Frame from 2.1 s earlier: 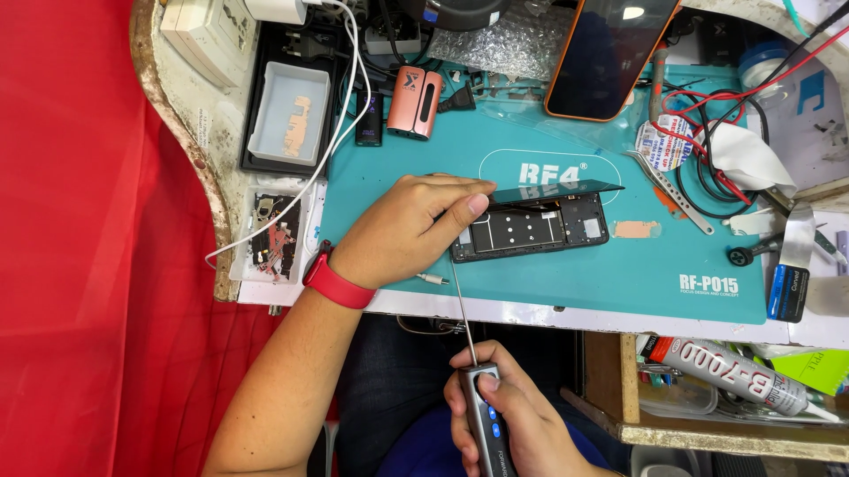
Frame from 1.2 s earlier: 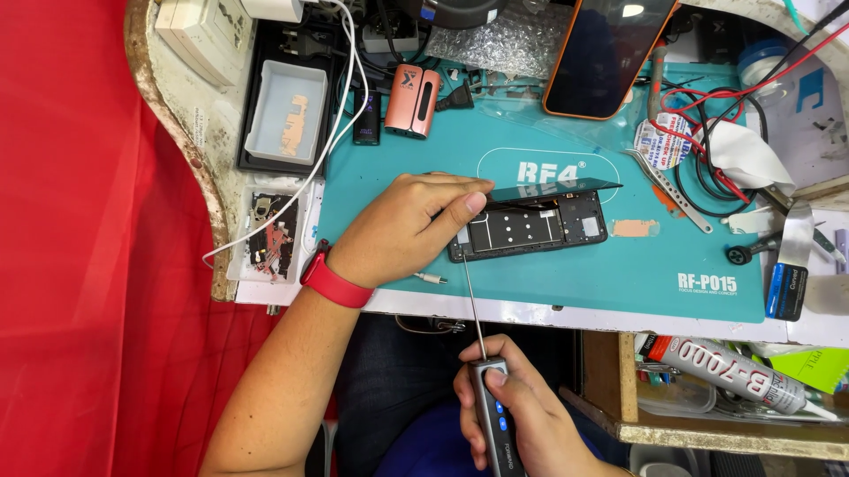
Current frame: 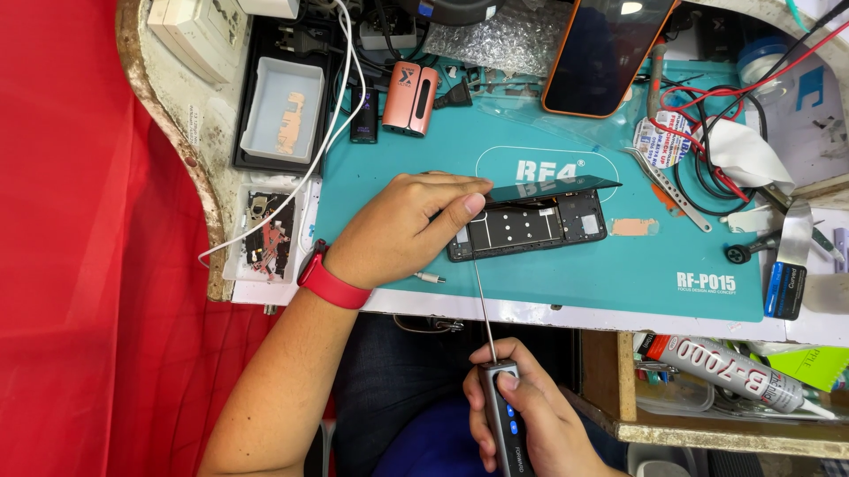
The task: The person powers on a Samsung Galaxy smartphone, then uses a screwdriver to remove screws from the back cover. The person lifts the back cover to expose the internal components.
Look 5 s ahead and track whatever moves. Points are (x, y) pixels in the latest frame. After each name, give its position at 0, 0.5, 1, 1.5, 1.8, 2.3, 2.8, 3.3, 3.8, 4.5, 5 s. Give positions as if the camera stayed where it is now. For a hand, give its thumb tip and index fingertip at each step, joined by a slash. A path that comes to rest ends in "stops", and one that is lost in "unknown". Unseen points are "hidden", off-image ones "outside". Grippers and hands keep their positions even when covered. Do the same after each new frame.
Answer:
gray electric screwdriver: (503, 404) (508, 405) (519, 400) (526, 400) (519, 401) (520, 396) (529, 379) (526, 392) (519, 388) (524, 397) (527, 401)
left hand: (480, 201)/(494, 197) (480, 202)/(492, 198) (480, 202)/(494, 197) (479, 202)/(494, 200) (479, 202)/(495, 199) (481, 205)/(494, 194) (482, 222)/(493, 192) (429, 225)/(503, 210) (445, 221)/(497, 206) stops
right hand: (501, 374)/(475, 363) (506, 374)/(482, 363) (519, 369)/(494, 357) (526, 370)/(497, 358) (517, 373)/(492, 361) (513, 370)/(492, 358) (512, 370)/(511, 337) (514, 371)/(498, 353) (507, 368)/(495, 351) (514, 372)/(494, 362) (518, 369)/(491, 365)

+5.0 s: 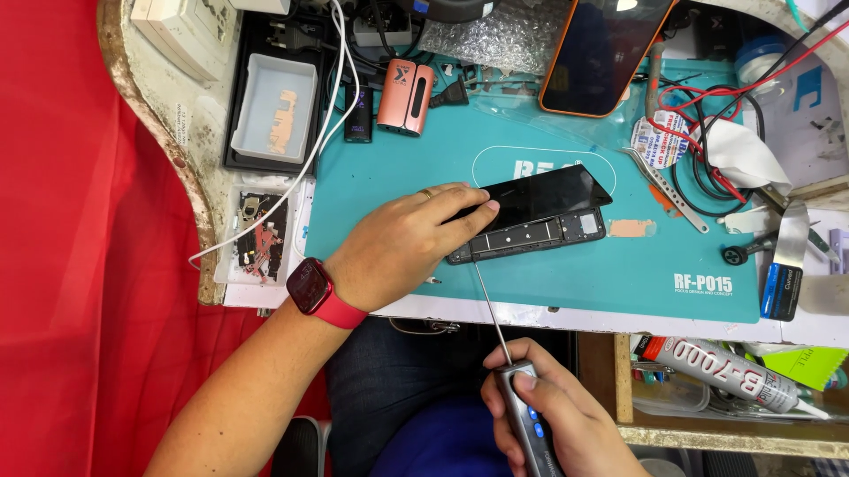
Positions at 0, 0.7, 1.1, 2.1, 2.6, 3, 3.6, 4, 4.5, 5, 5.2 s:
gray electric screwdriver: (524, 404) (509, 406) (515, 395) (505, 405) (503, 402) (514, 401) (536, 399) (550, 394) (557, 401) stops
right hand: (515, 372)/(488, 368) (502, 372)/(472, 372) (511, 362)/(477, 362) (502, 371)/(469, 371) (500, 368)/(470, 367) (510, 370)/(480, 365) (532, 368)/(505, 359) (550, 364)/(519, 354) (560, 372)/(528, 359) (557, 371)/(526, 361) (563, 367)/(530, 355)

